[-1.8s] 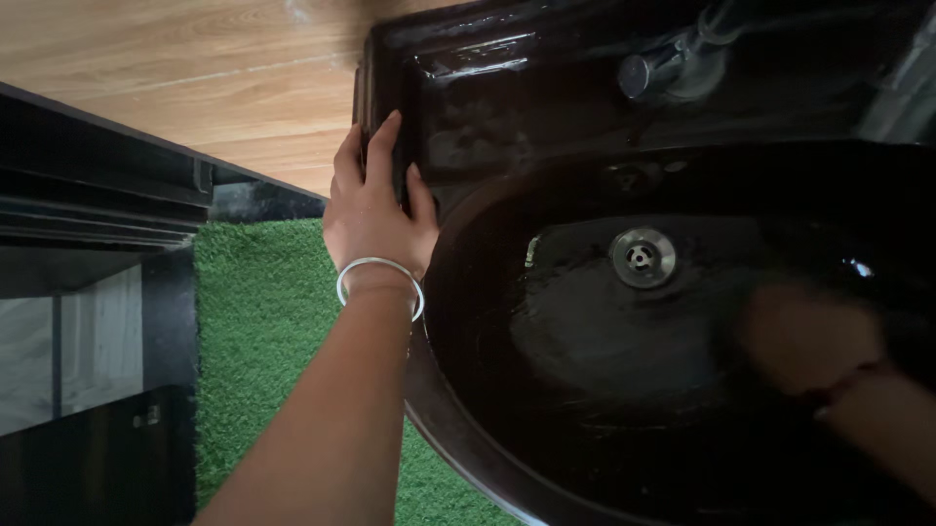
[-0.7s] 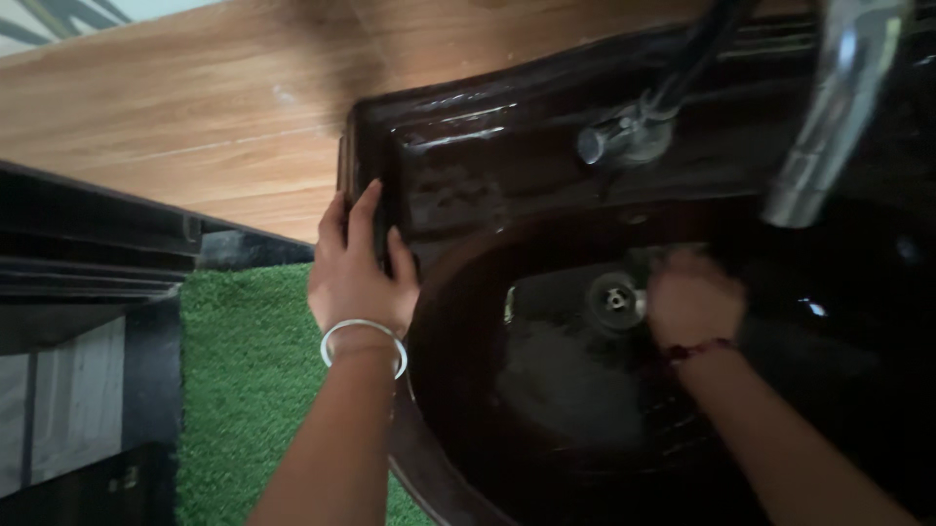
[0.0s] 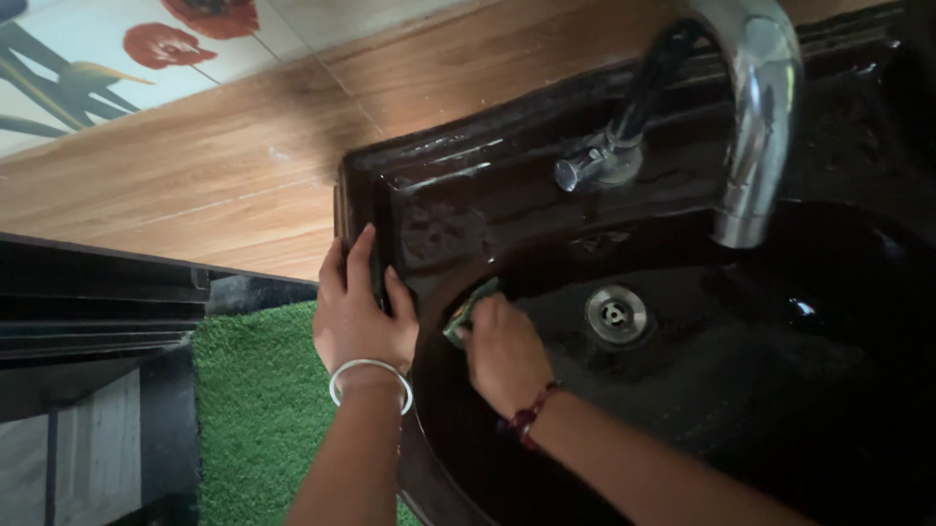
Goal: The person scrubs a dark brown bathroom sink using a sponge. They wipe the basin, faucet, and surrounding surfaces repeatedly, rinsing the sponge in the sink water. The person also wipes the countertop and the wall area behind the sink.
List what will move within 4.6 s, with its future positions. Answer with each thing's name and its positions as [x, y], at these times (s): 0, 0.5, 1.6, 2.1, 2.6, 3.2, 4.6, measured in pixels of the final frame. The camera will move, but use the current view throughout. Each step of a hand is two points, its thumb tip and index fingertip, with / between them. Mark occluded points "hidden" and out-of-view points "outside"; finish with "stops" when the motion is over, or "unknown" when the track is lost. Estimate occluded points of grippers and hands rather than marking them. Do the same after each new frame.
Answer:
green scouring sponge: [469, 311] [759, 228] [565, 240] [483, 286] [758, 224] [588, 215] [759, 241]
right hand: [471, 325]/[487, 317] [693, 244]/[739, 238] [567, 246]/[577, 255] [492, 286]/[506, 288] [746, 230]/[755, 227] [619, 223]/[627, 219] [779, 262]/[764, 258]

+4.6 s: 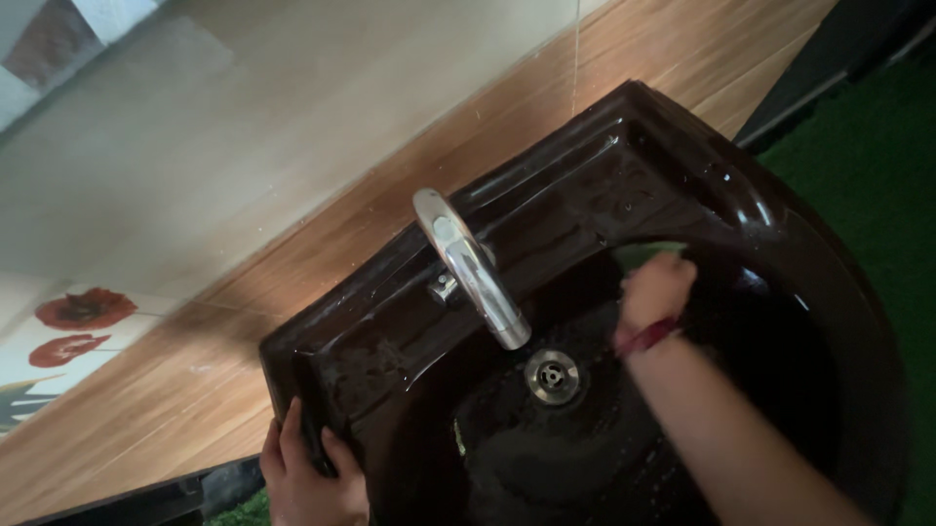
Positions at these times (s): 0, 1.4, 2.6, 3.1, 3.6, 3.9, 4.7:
green scouring sponge: [648, 256] [443, 421] [414, 467] [393, 459] [424, 427] [306, 386] [296, 399]
left hand: [327, 433]/[295, 404] [328, 439]/[294, 413] [324, 452]/[290, 423] [313, 458]/[281, 427] [297, 458]/[267, 428] [307, 443]/[278, 413] [288, 436]/[245, 416]
right hand: [670, 267]/[660, 268] [459, 416]/[463, 408] [418, 494]/[412, 470] [400, 451]/[395, 433] [418, 404]/[429, 399] [332, 464]/[314, 413] [320, 445]/[302, 384]

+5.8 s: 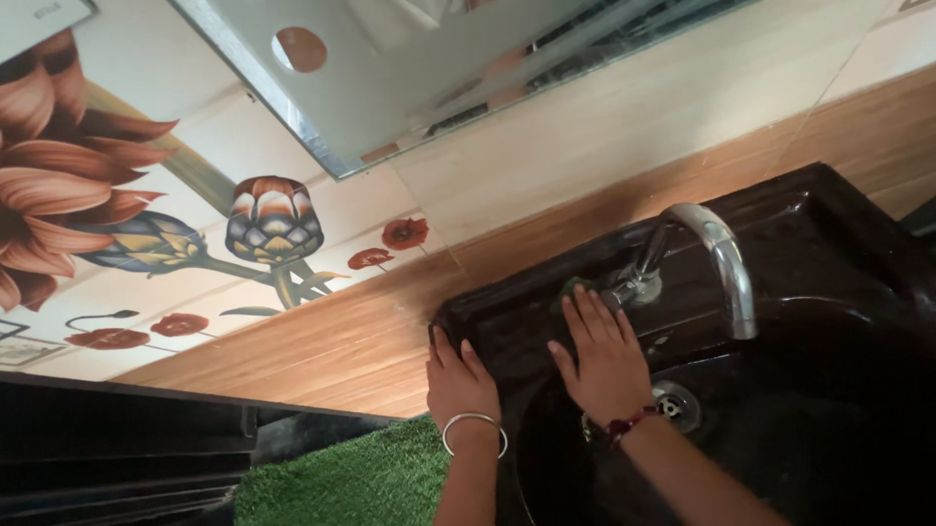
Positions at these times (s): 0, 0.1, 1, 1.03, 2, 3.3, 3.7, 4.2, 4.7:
green scouring sponge: [576, 294] [564, 293] [513, 340] [521, 334] [488, 349] [601, 316] [556, 341] [753, 276] [831, 242]
left hand: [465, 344]/[436, 328] [460, 342]/[437, 327] [450, 346]/[434, 331] [450, 346]/[435, 332] [446, 346]/[431, 332] [460, 341]/[434, 331] [508, 360]/[489, 321] [551, 388]/[512, 325] [648, 390]/[598, 303]
right hand: [549, 354]/[560, 306] [537, 356]/[551, 304] [520, 394]/[518, 343] [527, 386]/[529, 336] [503, 395]/[504, 346] [587, 355]/[606, 308] [562, 389]/[572, 334] [710, 306]/[745, 261] [773, 286]/[817, 231]

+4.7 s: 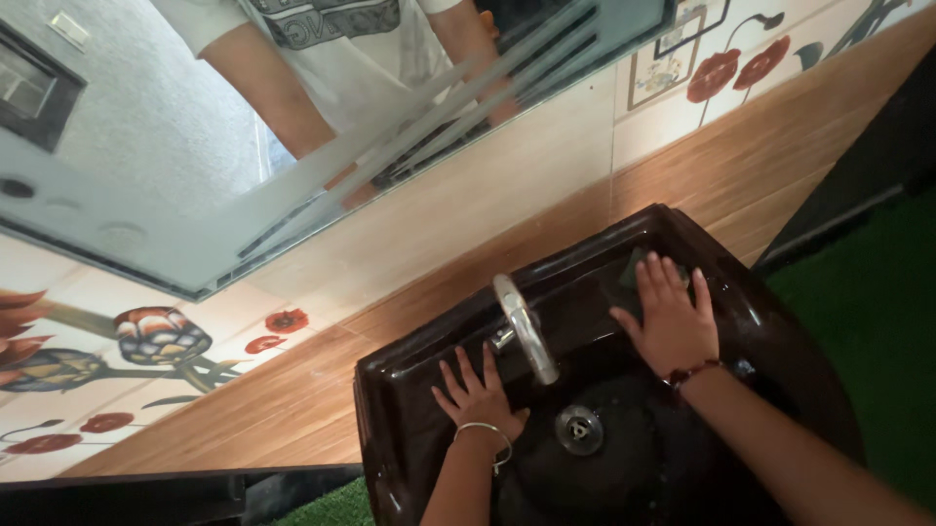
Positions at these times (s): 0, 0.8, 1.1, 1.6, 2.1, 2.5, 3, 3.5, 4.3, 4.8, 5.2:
green scouring sponge: [643, 273] [608, 281] [594, 317] [568, 315] [645, 262] [707, 276] [691, 244] [726, 217] [792, 247] [807, 275] [825, 467]
left hand: [528, 416]/[482, 345] [534, 414]/[487, 345] [538, 413]/[489, 346] [538, 410]/[490, 343] [544, 409]/[495, 342] [545, 406]/[497, 339] [548, 405]/[501, 343] [548, 397]/[503, 347] [550, 400]/[496, 348] [550, 399]/[509, 363] [549, 465]/[506, 394]
right hand: [606, 316]/[634, 265] [583, 324]/[601, 281] [584, 368]/[590, 317] [551, 359]/[557, 308] [613, 305]/[630, 262] [676, 323]/[688, 278] [698, 280]/[688, 242] [731, 233]/[739, 206] [791, 261]/[792, 225] [799, 301]/[815, 242] [837, 485]/[812, 455]

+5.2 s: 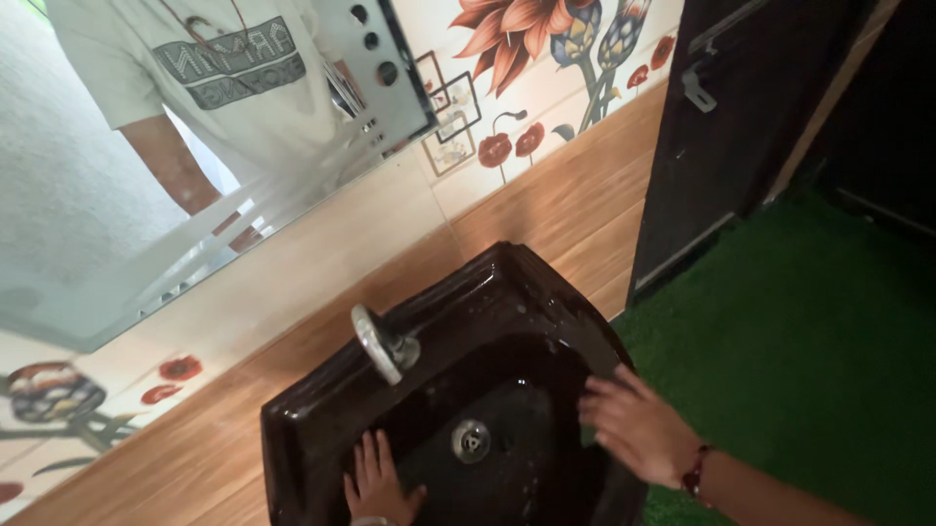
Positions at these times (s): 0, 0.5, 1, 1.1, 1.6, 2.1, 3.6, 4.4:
green scouring sponge: [591, 428] outside outside outside outside hidden hidden hidden
left hand: [422, 493]/[378, 433] outside outside outside outside outside outside outside
right hand: [598, 439]/[584, 421] outside outside outside outside outside outside outside

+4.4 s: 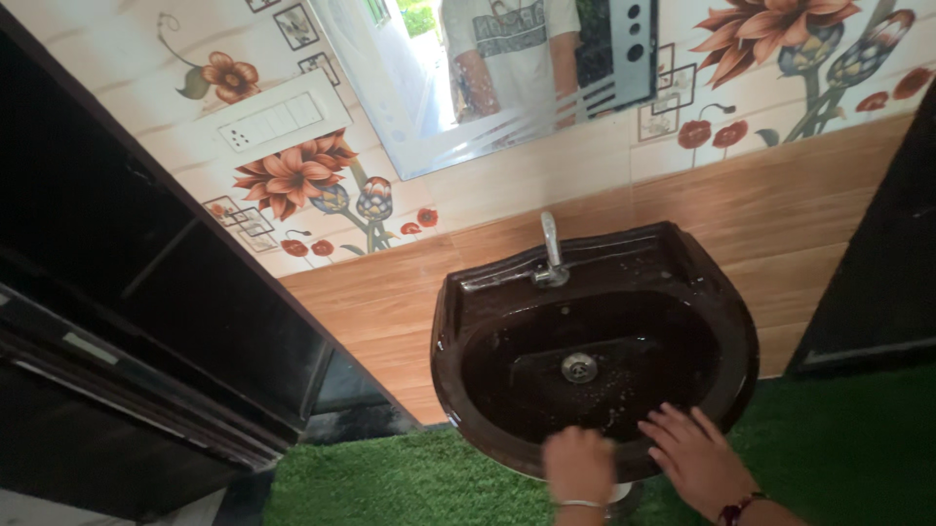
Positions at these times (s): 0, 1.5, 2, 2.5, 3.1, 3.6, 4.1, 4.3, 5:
green scouring sponge: hidden [644, 447] hidden hidden [604, 456] [570, 447] [538, 439] [534, 436] [509, 429]
left hand: [603, 449]/[591, 453] [630, 457]/[621, 449] [580, 445]/[571, 431] [579, 467]/[569, 447] [597, 463]/[589, 453] [554, 446]/[542, 430] [536, 437]/[528, 432] [533, 432]/[525, 428] [506, 421]/[504, 414]
right hand: [655, 450]/[645, 421] [667, 449]/[663, 435] [696, 419]/[698, 408] [699, 432]/[698, 421] [657, 455]/[656, 449] [668, 436]/[671, 431] [673, 442]/[682, 447] [694, 416]/[694, 420] [593, 460]/[608, 463]

